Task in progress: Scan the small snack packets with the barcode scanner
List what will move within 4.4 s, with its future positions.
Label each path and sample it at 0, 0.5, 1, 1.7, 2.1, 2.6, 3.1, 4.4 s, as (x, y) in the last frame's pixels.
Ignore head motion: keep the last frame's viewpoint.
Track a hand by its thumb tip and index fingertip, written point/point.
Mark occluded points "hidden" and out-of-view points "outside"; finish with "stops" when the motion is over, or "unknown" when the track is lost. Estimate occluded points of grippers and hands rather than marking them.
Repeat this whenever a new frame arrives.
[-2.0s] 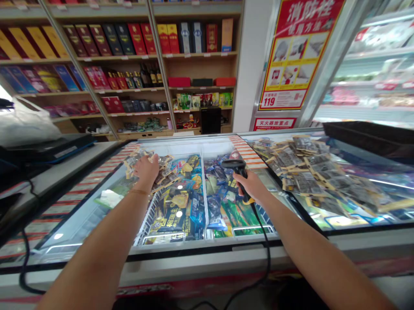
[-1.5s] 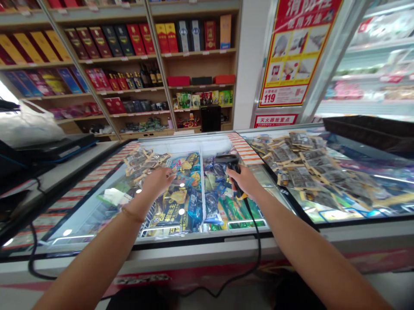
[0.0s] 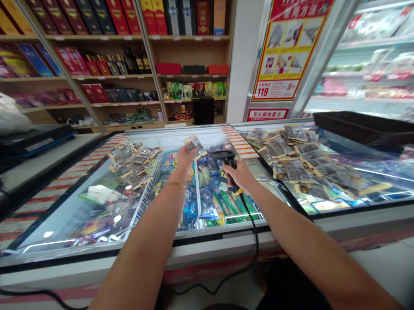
black and yellow barcode scanner: (229, 163) (226, 164) (226, 164) (273, 159) (347, 149) (332, 152) (251, 147) (230, 161)
small tan-edged snack packet: hidden (196, 149) (196, 148) (212, 151) (273, 134) hidden hidden hidden
right hand: (222, 166)/(226, 168) (219, 170)/(223, 171) (220, 171)/(224, 172) (264, 161)/(268, 165) (330, 149)/(337, 155) (320, 152)/(325, 157) (243, 149)/(248, 153) (224, 167)/(227, 167)

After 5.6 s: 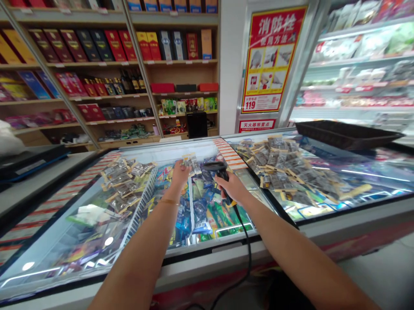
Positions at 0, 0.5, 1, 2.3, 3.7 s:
black and yellow barcode scanner: (220, 173) (289, 158) (272, 159) (225, 170) (223, 170)
small tan-edged snack packet: (191, 164) (235, 150) hidden hidden hidden
left hand: (189, 168)/(185, 163) (233, 152)/(229, 149) unknown
right hand: (214, 178)/(218, 179) (279, 160)/(282, 163) (264, 162)/(268, 165) (218, 174)/(222, 175) (217, 175)/(221, 176)

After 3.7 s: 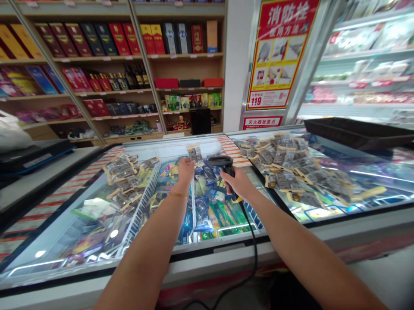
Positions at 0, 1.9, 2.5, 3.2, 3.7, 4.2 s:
black and yellow barcode scanner: (226, 168) (237, 166) (235, 166) (230, 170) stops
small tan-edged snack packet: (149, 164) (162, 154) (205, 155) stops
left hand: (194, 162)/(193, 160) (161, 158)/(160, 156) (203, 157)/(204, 155) stops
right hand: (220, 173)/(224, 174) (230, 167)/(236, 169) (227, 170)/(233, 171) (224, 175)/(229, 177) stops

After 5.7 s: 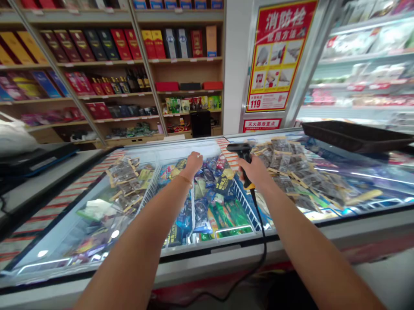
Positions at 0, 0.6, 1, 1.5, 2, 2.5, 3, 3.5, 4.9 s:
black and yellow barcode scanner: (243, 158) (218, 172) (218, 173) (213, 177) (208, 180) (208, 180) (234, 163) (285, 155) (215, 175)
small tan-edged snack packet: hidden hidden (149, 169) (182, 164) (182, 164) (183, 165) (198, 161) (246, 147) hidden
left hand: (196, 158)/(195, 157) (142, 185)/(124, 180) (153, 172)/(150, 174) (182, 169)/(184, 167) (182, 169)/(184, 166) (182, 170)/(183, 165) (195, 162)/(190, 158) (244, 145)/(242, 143) unknown
right hand: (236, 160)/(240, 163) (211, 175)/(216, 176) (212, 177)/(216, 177) (207, 182)/(211, 182) (202, 186)/(208, 187) (202, 185)/(207, 186) (228, 168)/(233, 170) (276, 159)/(280, 162) (208, 179)/(212, 179)

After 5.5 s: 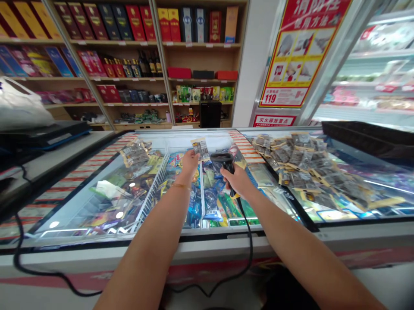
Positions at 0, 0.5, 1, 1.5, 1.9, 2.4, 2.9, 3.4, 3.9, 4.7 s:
black and yellow barcode scanner: (227, 164) (227, 166) (253, 153) (312, 146) (280, 147) (241, 153) (234, 159) (236, 162) (238, 162) (241, 160)
small tan-edged snack packet: (201, 150) (202, 151) (208, 149) (263, 137) hidden hidden hidden hidden hidden hidden
left hand: (198, 155)/(199, 154) (199, 156)/(200, 154) (206, 150)/(202, 146) (260, 139)/(260, 134) (232, 141)/(232, 138) (156, 140)/(146, 133) (158, 150)/(149, 147) (151, 150)/(139, 148) unknown
right hand: (221, 170)/(224, 171) (220, 171)/(224, 173) (246, 154)/(250, 158) (301, 149)/(305, 154) (270, 149)/(275, 153) (233, 155)/(237, 158) (228, 163)/(232, 165) (229, 166)/(234, 168) (230, 166)/(234, 167) (233, 163)/(237, 165)

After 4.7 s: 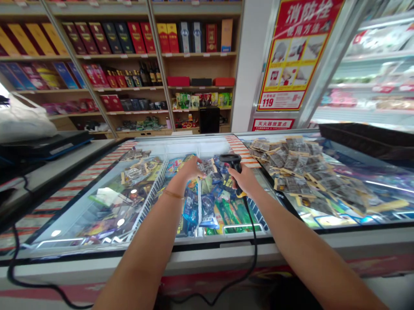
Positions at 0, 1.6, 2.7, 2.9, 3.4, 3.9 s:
black and yellow barcode scanner: (235, 165) (222, 172) (312, 147) (299, 149) (239, 156) (233, 167)
small tan-edged snack packet: (203, 168) hidden (266, 137) hidden hidden hidden
right hand: (227, 169)/(232, 171) (217, 180)/(220, 180) (300, 148)/(306, 152) (288, 151)/(295, 154) (232, 159)/(237, 162) (225, 169)/(231, 171)

